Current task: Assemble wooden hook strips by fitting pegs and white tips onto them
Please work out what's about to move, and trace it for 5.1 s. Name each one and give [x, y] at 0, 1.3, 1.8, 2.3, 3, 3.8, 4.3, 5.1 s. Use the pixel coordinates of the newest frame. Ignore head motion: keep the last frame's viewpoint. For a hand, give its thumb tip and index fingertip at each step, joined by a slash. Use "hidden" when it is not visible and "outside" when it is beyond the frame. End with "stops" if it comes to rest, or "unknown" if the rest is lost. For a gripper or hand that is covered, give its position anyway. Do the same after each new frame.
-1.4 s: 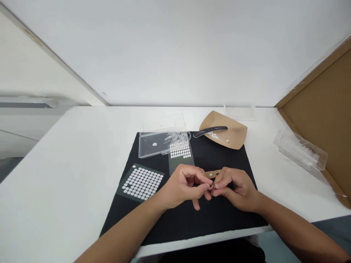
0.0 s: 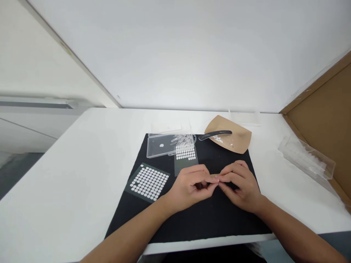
small metal peg: hidden [226, 176] [226, 176] [226, 176] [228, 173] [223, 194] [222, 193] [220, 187]
left hand: [215, 183]/[220, 184] [211, 181]/[209, 179] [211, 182]/[209, 179] [211, 182]/[209, 179] [211, 182]/[210, 179] [223, 201]/[227, 195] [221, 191]/[222, 191] [219, 187]/[217, 191]
right hand: [220, 180]/[219, 182] [217, 176]/[216, 176] [216, 177]/[217, 177] [216, 178]/[215, 177] [227, 171]/[229, 175] [219, 200]/[224, 199] [220, 203]/[224, 196] [220, 188]/[222, 198]

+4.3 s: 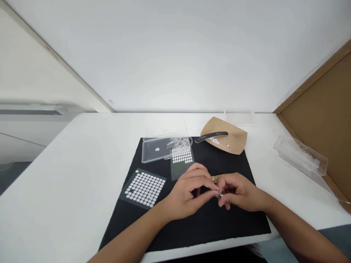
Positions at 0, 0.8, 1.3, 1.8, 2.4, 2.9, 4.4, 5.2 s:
small metal peg: [220, 195] [217, 190] [217, 195] [217, 199] [216, 191] [217, 191] [226, 177] [225, 176]
left hand: [219, 193]/[220, 194] [216, 190]/[215, 194] [215, 194]/[213, 199] [213, 198]/[213, 204] [208, 189]/[210, 193] [197, 175]/[199, 180] [203, 174]/[194, 185] [225, 142]/[219, 143]
right hand: [218, 206]/[222, 198] [218, 191]/[220, 201] [219, 196]/[217, 201] [222, 195]/[220, 206] [220, 192]/[218, 201] [221, 189]/[218, 198] [223, 179]/[225, 179] [224, 179]/[226, 179]

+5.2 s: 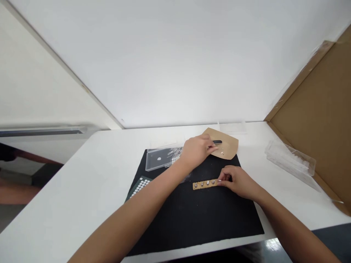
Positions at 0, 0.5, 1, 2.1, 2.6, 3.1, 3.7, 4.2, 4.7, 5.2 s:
small metal peg: [219, 180] [219, 181] [220, 182] [214, 181] [213, 180] [207, 192] [206, 192] [207, 190] [207, 198] [206, 197]
left hand: [216, 149]/[212, 150] [209, 152]/[210, 153] [204, 190]/[206, 177] [204, 187]/[203, 185] [203, 188]/[207, 178] [205, 193]/[209, 190] [207, 194]/[206, 191] [206, 192]/[208, 192] [204, 200]/[207, 202] [205, 198]/[205, 201]
right hand: [218, 183]/[220, 183] [218, 183]/[217, 184] [220, 182]/[219, 184] [213, 181]/[213, 182] [213, 181]/[213, 183] [207, 194]/[209, 198] [207, 192]/[211, 197] [209, 194]/[210, 194] [211, 200]/[212, 197] [209, 196]/[211, 194]

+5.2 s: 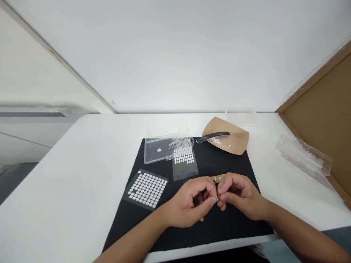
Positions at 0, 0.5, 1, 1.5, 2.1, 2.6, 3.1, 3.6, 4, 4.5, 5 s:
small metal peg: [218, 199] [218, 197] [216, 201] [215, 196] [227, 178] [224, 175] [223, 177] [224, 177] [225, 177] stops
left hand: [217, 201]/[216, 203] [218, 204]/[216, 201] [215, 201]/[214, 206] [216, 196]/[211, 201] [204, 174]/[201, 180] [202, 176]/[201, 186] [201, 177]/[198, 191] [207, 186]/[215, 184] [206, 180]/[201, 184] [201, 176]/[200, 184] [212, 185]/[213, 192]
right hand: [221, 198]/[223, 195] [221, 196]/[223, 194] [218, 202]/[219, 198] [219, 195]/[214, 198] [228, 181]/[223, 179] [225, 177]/[223, 178] [223, 178]/[222, 179] [221, 178]/[222, 180] [221, 179]/[222, 180] [223, 184]/[222, 175] [216, 187]/[213, 184]

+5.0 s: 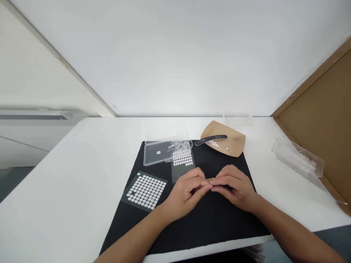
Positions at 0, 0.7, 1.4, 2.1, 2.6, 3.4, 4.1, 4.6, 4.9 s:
left hand: [210, 185]/[210, 192] [211, 184]/[214, 175] [212, 182]/[216, 180] [213, 183]/[216, 183] [212, 182]/[214, 182] [208, 183]/[213, 185] [206, 183]/[214, 180] [205, 184]/[215, 183] [206, 185]/[214, 185]
right hand: [214, 188]/[211, 184] [237, 153]/[234, 151] [237, 146]/[235, 146] [225, 165]/[227, 169] [220, 175]/[219, 173] [213, 188]/[215, 188] [214, 189]/[217, 194] [212, 189]/[215, 194] [210, 191]/[214, 195]

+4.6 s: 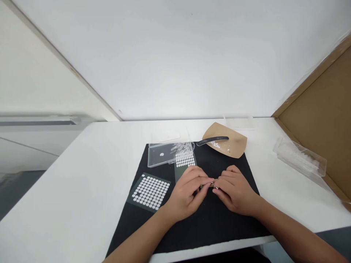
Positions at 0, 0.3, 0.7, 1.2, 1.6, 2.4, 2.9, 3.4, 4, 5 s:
small metal peg: [212, 185] [212, 186] [210, 187] [212, 186] [213, 186] [211, 193] [212, 188] stops
left hand: [207, 184]/[216, 182] [208, 185]/[216, 184] [207, 185]/[210, 189] [209, 185]/[212, 187] [210, 188]/[213, 186] [209, 195]/[215, 193] [211, 190]/[213, 187] [211, 191]/[212, 190] [211, 191]/[209, 191] [211, 190]/[212, 190]
right hand: [214, 189]/[217, 193] [212, 190]/[216, 195] [211, 193]/[214, 196] [214, 189]/[210, 190] [213, 189]/[211, 190] [214, 191]/[213, 190] [217, 188]/[216, 189] [217, 187]/[220, 194] [216, 189]/[216, 193] [215, 189]/[216, 191]

